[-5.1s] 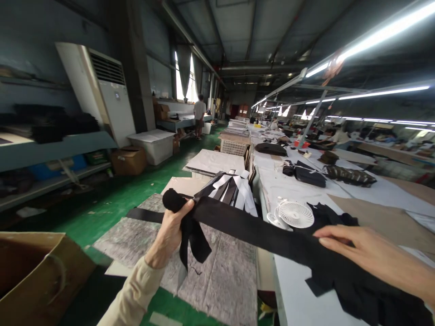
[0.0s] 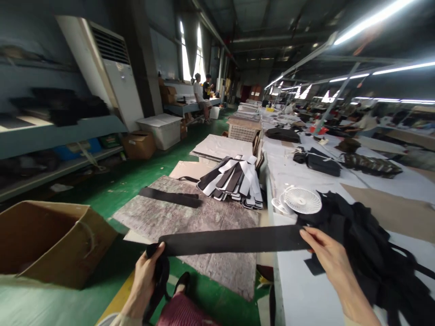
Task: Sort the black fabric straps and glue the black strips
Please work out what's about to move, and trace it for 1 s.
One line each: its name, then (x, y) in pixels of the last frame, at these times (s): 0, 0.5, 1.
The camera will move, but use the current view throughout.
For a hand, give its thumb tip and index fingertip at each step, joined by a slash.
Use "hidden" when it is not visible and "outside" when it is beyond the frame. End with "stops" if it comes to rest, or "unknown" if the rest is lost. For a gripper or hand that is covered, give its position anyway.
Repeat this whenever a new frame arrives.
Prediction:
long black fabric strip: (232, 240) (182, 236) (163, 218)
bunch of black fabric straps: (158, 276) (121, 253) (111, 225)
left hand: (165, 245)/(160, 249) (130, 230)/(127, 237) (122, 208)/(118, 212)
right hand: (298, 231)/(299, 229) (229, 234)/(231, 238) unknown

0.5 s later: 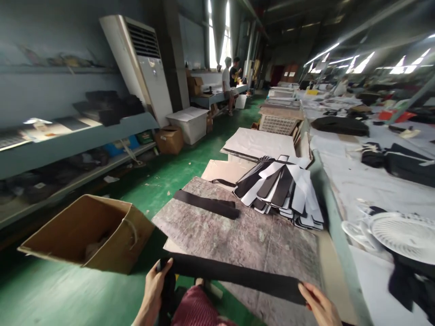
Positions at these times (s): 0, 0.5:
long black fabric strip: (235, 274) (204, 236)
bunch of black fabric straps: (167, 288) (154, 241)
left hand: (174, 259)/(171, 263) (163, 221)/(159, 223)

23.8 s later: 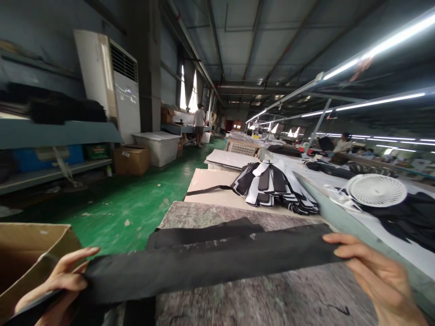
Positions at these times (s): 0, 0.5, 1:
long black fabric strip: (214, 263) (206, 265) (226, 257)
right hand: (345, 257)/(338, 256) (338, 254)/(330, 253) (331, 255)/(322, 254)

